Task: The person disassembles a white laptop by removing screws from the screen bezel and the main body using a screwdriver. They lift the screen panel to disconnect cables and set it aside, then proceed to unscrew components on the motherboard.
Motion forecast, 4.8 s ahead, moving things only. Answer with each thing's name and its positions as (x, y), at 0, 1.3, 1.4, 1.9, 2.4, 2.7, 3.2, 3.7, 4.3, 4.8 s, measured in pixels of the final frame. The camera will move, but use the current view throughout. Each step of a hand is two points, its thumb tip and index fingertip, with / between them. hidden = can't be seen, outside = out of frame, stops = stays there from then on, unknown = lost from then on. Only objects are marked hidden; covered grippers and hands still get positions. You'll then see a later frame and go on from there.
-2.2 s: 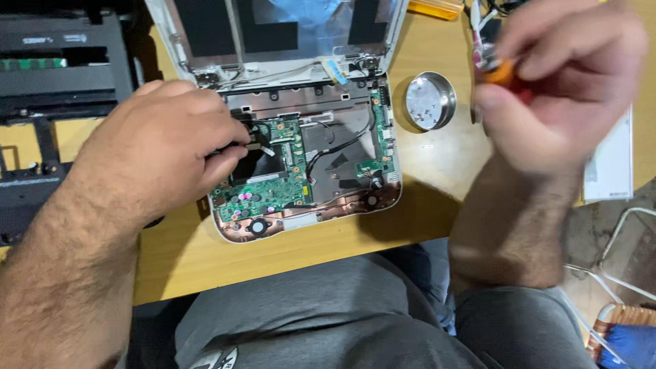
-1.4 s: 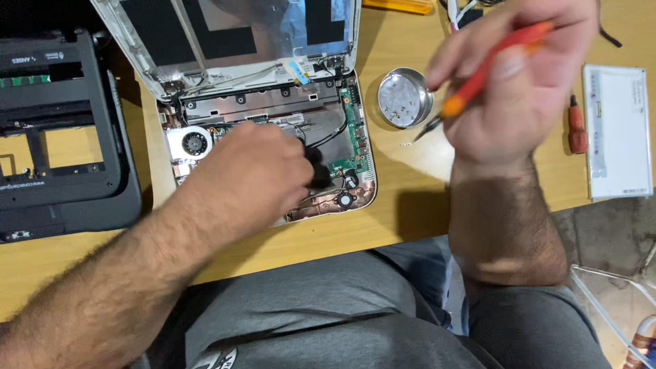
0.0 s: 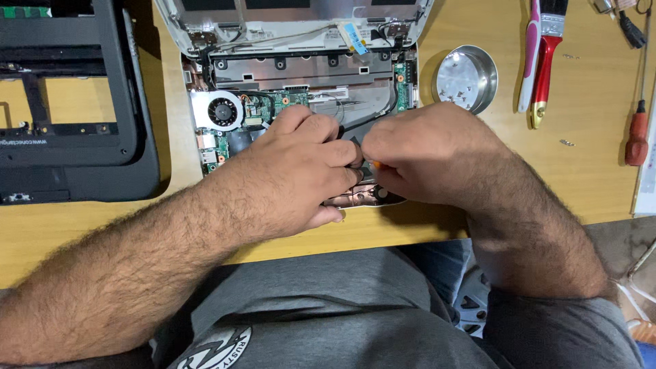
orange and red screwdriver: (378, 165) (404, 151) (396, 155) (390, 156) (378, 159) (377, 161) (453, 120) (456, 129) (435, 136) (500, 125)
left hand: (333, 219)/(348, 181) (334, 218)/(360, 169) (335, 219)/(359, 169) (333, 219)/(358, 171) (332, 218)/(363, 168) (336, 218)/(360, 171) (334, 219)/(363, 168) (344, 217)/(379, 190) (343, 214)/(363, 174) (338, 221)/(372, 176)
right hand: (384, 166)/(401, 161) (401, 159)/(396, 158) (400, 161)/(402, 162) (395, 163)/(407, 164) (384, 165)/(395, 154) (389, 165)/(398, 156) (426, 130)/(424, 133) (429, 137)/(430, 135) (416, 148)/(415, 142) (452, 136)/(445, 136)

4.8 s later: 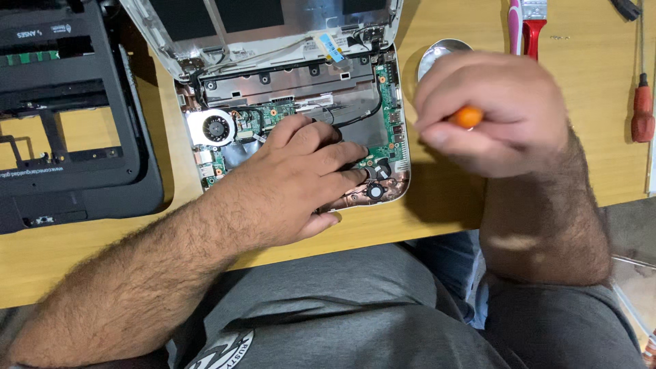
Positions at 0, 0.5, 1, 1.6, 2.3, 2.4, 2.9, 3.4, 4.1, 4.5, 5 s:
orange and red screwdriver: (466, 117) (395, 158) (376, 160) (529, 186) (420, 175) (419, 174) (401, 161) (399, 160) (394, 161) (429, 165) (385, 174)
right hand: (421, 133)/(417, 132) (390, 163)/(404, 161) (379, 164)/(395, 154) (584, 209)/(524, 154) (437, 174)/(424, 165) (446, 176)/(419, 170) (425, 154)/(407, 157) (414, 158)/(408, 160) (406, 157)/(399, 161) (394, 172)/(405, 153) (389, 174)/(386, 167)

